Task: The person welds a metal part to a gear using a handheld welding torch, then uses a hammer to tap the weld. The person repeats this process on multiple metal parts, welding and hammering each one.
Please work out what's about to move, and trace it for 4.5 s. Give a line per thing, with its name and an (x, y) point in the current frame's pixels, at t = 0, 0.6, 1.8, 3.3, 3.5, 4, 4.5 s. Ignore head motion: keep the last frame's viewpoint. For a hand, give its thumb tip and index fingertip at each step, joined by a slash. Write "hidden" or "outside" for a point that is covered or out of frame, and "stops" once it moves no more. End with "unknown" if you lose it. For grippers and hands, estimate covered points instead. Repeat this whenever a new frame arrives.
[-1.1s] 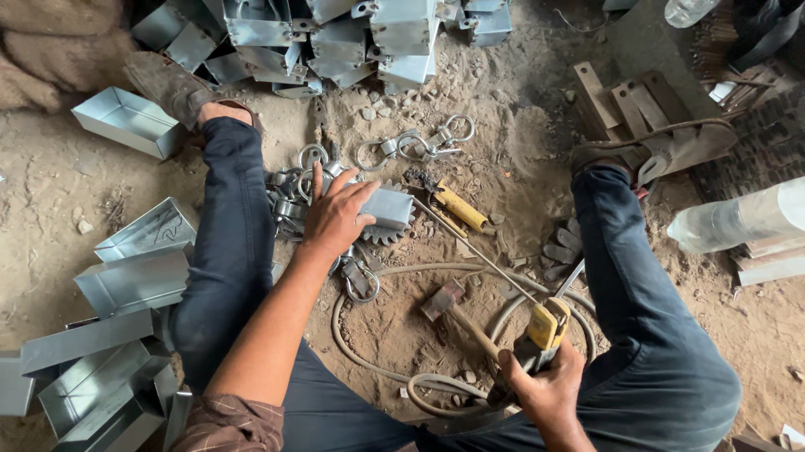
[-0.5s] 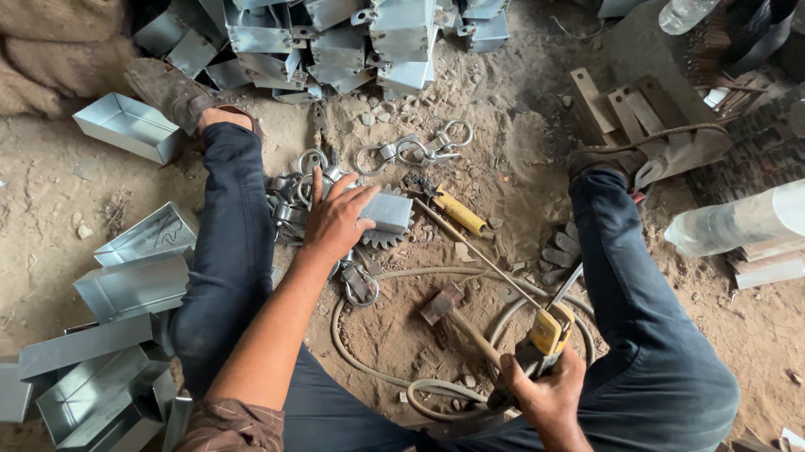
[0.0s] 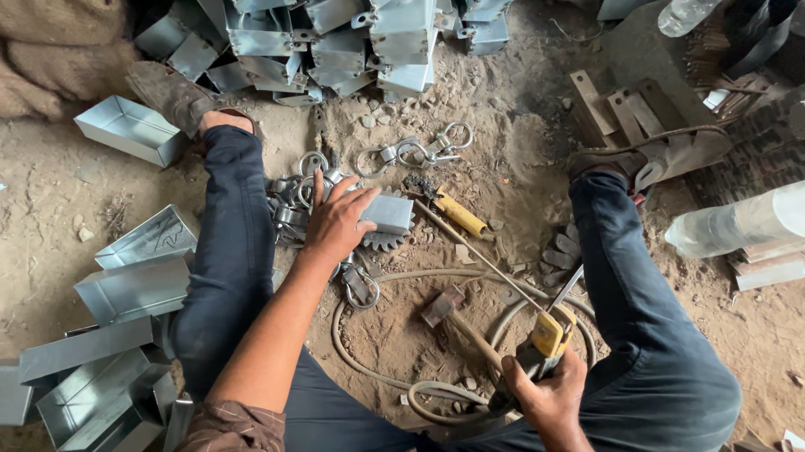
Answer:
yellow and black welding electrode holder with rod: (542, 348) (542, 349) (551, 337) (490, 256) (493, 255) (493, 260) (522, 279)
right hand: (507, 359)/(521, 353) (507, 358)/(522, 353) (512, 345)/(529, 340) (470, 270)/(484, 264) (471, 271)/(487, 265) (471, 276)/(487, 270) (494, 291)/(508, 286)

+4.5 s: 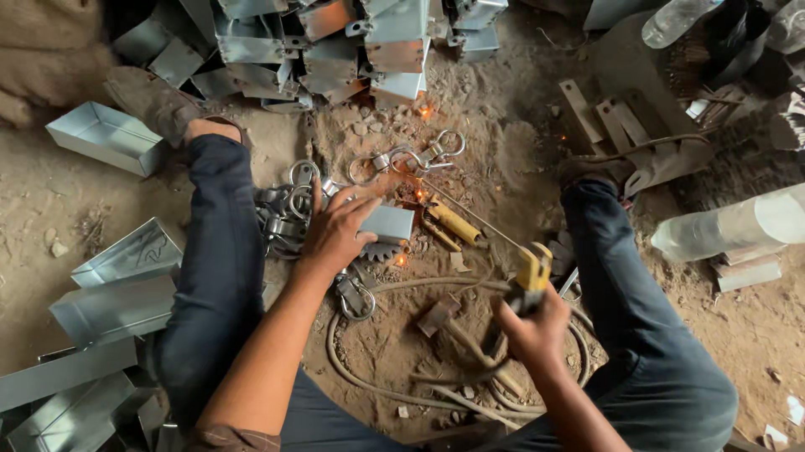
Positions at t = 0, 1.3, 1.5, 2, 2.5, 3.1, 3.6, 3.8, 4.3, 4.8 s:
yellow and black welding electrode holder with rod: (528, 286) (549, 368) (546, 367) (545, 366) (559, 362) (538, 372) (542, 372) (552, 377) (542, 373) (542, 372)
right hand: (500, 300)/(513, 294) (517, 378)/(531, 368) (511, 380)/(524, 372) (509, 379)/(525, 367) (522, 374)/(537, 365) (502, 383)/(517, 374) (504, 383)/(522, 368) (515, 381)/(526, 370) (507, 387)/(520, 377) (507, 387)/(523, 372)

